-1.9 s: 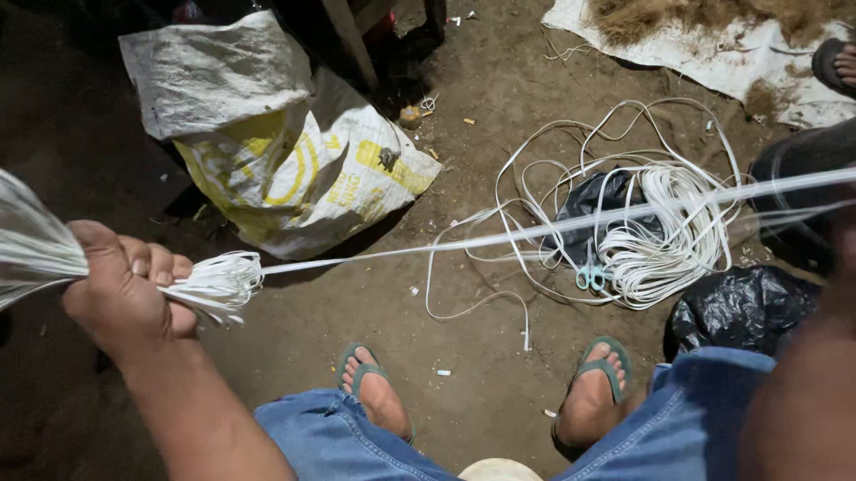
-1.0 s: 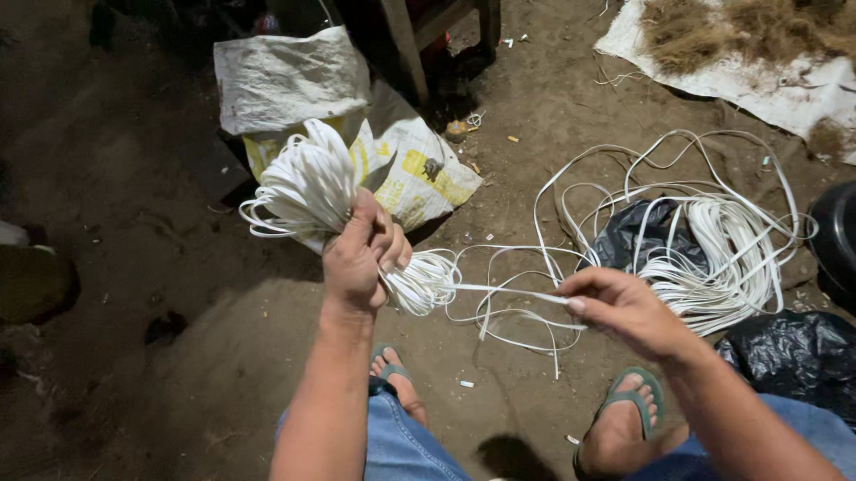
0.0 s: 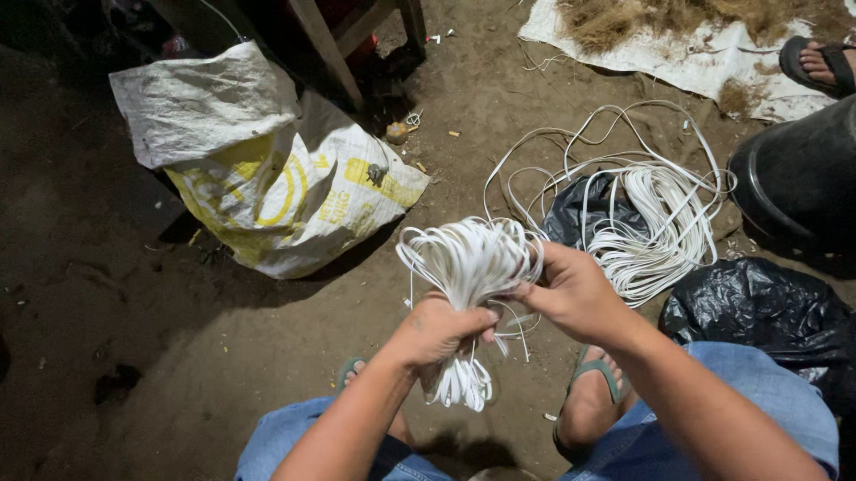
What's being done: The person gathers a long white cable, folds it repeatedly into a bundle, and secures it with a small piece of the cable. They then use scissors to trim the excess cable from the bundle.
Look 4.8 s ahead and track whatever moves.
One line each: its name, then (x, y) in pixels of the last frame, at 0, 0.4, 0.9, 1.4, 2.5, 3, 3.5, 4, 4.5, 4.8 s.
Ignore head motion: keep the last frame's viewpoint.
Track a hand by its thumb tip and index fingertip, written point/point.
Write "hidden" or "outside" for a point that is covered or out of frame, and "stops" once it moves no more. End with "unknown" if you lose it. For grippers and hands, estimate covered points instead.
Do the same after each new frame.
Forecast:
folded white cable bundle: (467, 291) (462, 287) (462, 291) (410, 266) (472, 298) (422, 272) (424, 269) (428, 274) (411, 271) (372, 262)
left hand: (493, 312)/(497, 308) (491, 307)/(489, 312) (493, 304)/(492, 320) (436, 257)/(435, 288) (511, 320)/(510, 319) (456, 269)/(465, 286) (451, 275)/(453, 275) (454, 281)/(456, 283) (441, 262)/(451, 282) (393, 241)/(406, 271)
right hand: (509, 284)/(499, 276) (509, 296)/(490, 277) (521, 279)/(510, 269) (614, 230)/(606, 206) (512, 264)/(505, 265) (482, 288)/(471, 275) (468, 319)/(467, 310) (466, 326)/(461, 302) (465, 306)/(474, 306) (473, 310)/(473, 308)

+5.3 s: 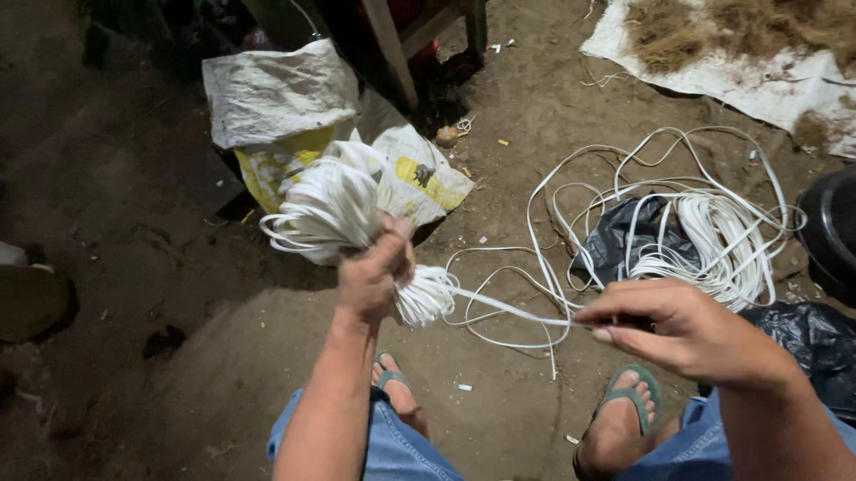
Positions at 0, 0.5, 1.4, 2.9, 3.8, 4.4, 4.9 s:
folded white cable bundle: (354, 234) (479, 280) (498, 290) (490, 288) (513, 295) (243, 233) (474, 280)
left hand: (405, 233)/(410, 236) (506, 281)/(515, 304) (525, 316)/(525, 316) (533, 307)/(531, 307) (525, 328)/(523, 336) (278, 218)/(285, 224) (501, 289)/(504, 303)
right hand: (599, 334)/(579, 324) (529, 307)/(523, 298) (573, 289)/(571, 281) (532, 299)/(526, 299) (513, 313)/(498, 280) (559, 299)/(542, 287) (550, 309)/(536, 299)

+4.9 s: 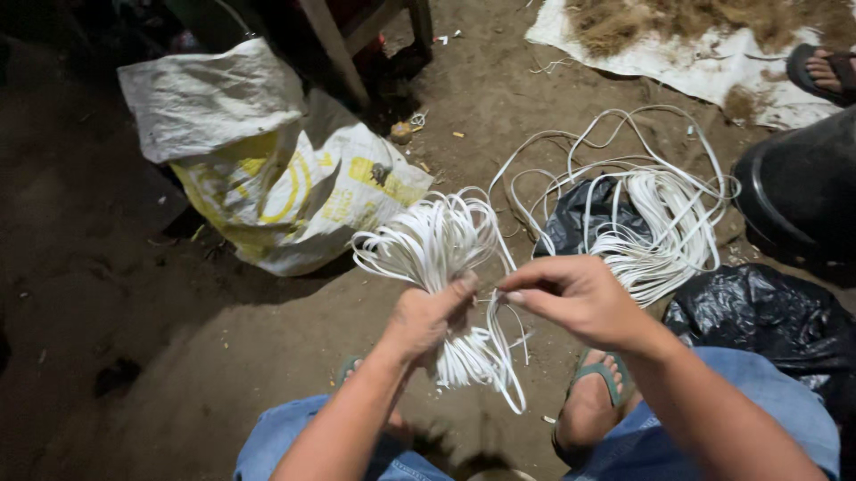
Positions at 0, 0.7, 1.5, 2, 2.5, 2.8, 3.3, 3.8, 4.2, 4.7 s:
folded white cable bundle: (439, 277) (466, 296) (459, 293) (457, 287) (434, 278) (449, 282) (450, 280) (422, 268) (198, 246) (391, 255)
left hand: (467, 282)/(472, 296) (504, 322)/(502, 311) (490, 302)/(497, 319) (487, 295)/(488, 317) (468, 278)/(477, 287) (477, 288)/(488, 288) (477, 292)/(477, 319) (452, 274)/(458, 284) (213, 213)/(234, 242) (421, 261)/(427, 265)
right hand: (514, 298)/(499, 289) (505, 296)/(497, 287) (565, 255)/(556, 241) (674, 221)/(676, 202) (528, 270)/(521, 256) (504, 289)/(500, 280) (505, 306)/(495, 261) (502, 300)/(465, 258) (520, 267)/(510, 265) (522, 312)/(510, 306)

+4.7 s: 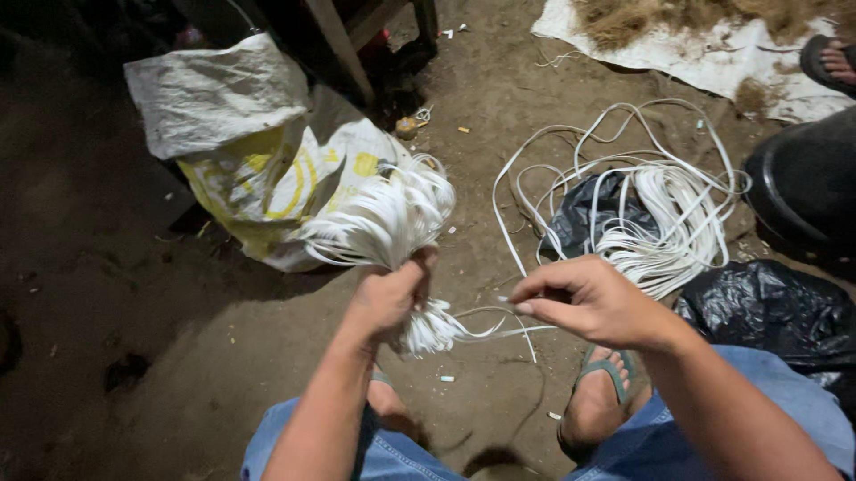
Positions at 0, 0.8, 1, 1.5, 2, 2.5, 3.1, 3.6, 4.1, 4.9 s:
folded white cable bundle: (395, 251) (455, 281) (456, 282) (462, 283) (424, 265) (448, 276) (490, 295) (477, 273) (264, 247) (469, 289)
left hand: (425, 257)/(431, 261) (487, 294)/(500, 293) (486, 292)/(502, 294) (492, 299)/(488, 312) (441, 248)/(445, 283) (487, 283)/(496, 293) (503, 328)/(511, 304) (490, 315)/(491, 300) (273, 208)/(297, 254) (506, 309)/(507, 309)
right hand: (526, 308)/(515, 303) (523, 268)/(515, 262) (525, 271)/(513, 265) (538, 260)/(530, 247) (611, 228)/(605, 206) (495, 296)/(494, 307) (480, 327)/(471, 282) (497, 294)/(478, 246) (486, 312)/(477, 309) (508, 292)/(502, 284)

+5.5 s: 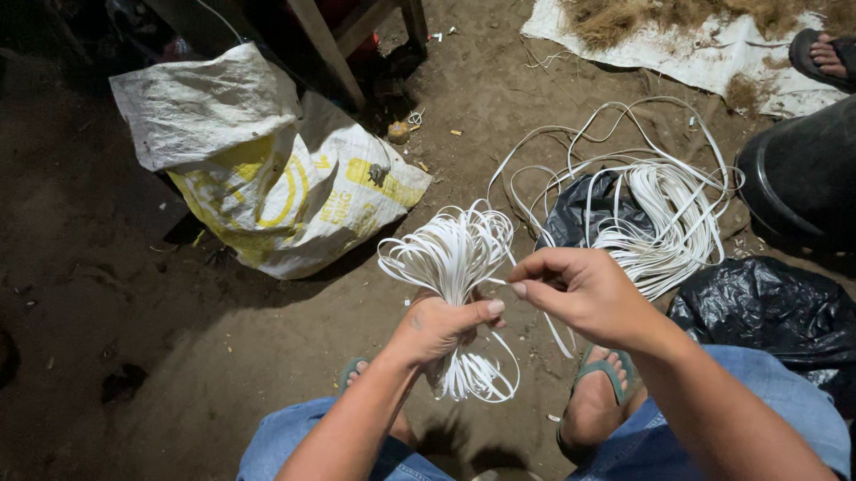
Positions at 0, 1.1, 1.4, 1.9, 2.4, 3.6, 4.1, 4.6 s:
folded white cable bundle: (455, 287) (421, 275) (450, 286) (459, 294) (395, 261) (428, 271) (428, 271) (450, 284)
left hand: (497, 306)/(495, 316) (450, 269)/(455, 290) (487, 297)/(488, 303) (504, 322)/(501, 308) (431, 257)/(434, 287) (459, 270)/(461, 292) (469, 270)/(467, 295) (487, 302)/(474, 313)
right hand: (522, 291)/(513, 284) (533, 258)/(527, 243) (502, 285)/(499, 292) (493, 291)/(483, 294) (482, 295)/(480, 275) (497, 296)/(489, 287) (494, 312)/(491, 307) (501, 297)/(491, 289)

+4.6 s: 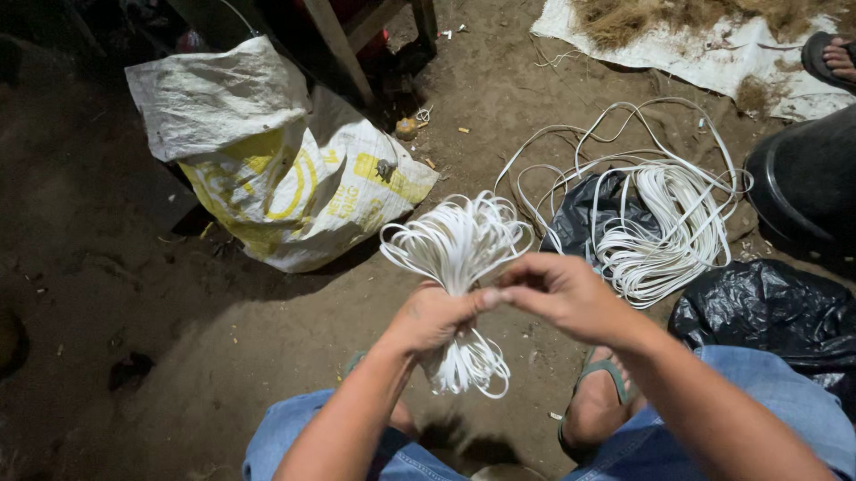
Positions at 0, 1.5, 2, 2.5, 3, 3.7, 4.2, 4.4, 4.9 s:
folded white cable bundle: (457, 278) (496, 316) (517, 318) (523, 294) (488, 272) (466, 292) (525, 356) (479, 292) (439, 249)
left hand: (493, 297)/(480, 308) (512, 351)/(525, 334) (532, 363)/(529, 352) (519, 351)/(527, 325) (497, 309)/(484, 317) (446, 297)/(443, 303) (499, 357)/(494, 354) (454, 324)/(452, 306) (434, 285)/(429, 286)
right hand: (508, 292)/(498, 284) (519, 355)/(496, 314) (491, 323)/(471, 296) (498, 304)/(486, 288) (507, 293)/(502, 271) (542, 313)/(532, 296) (539, 259)/(543, 255) (522, 311)/(500, 289) (510, 297)/(483, 279)

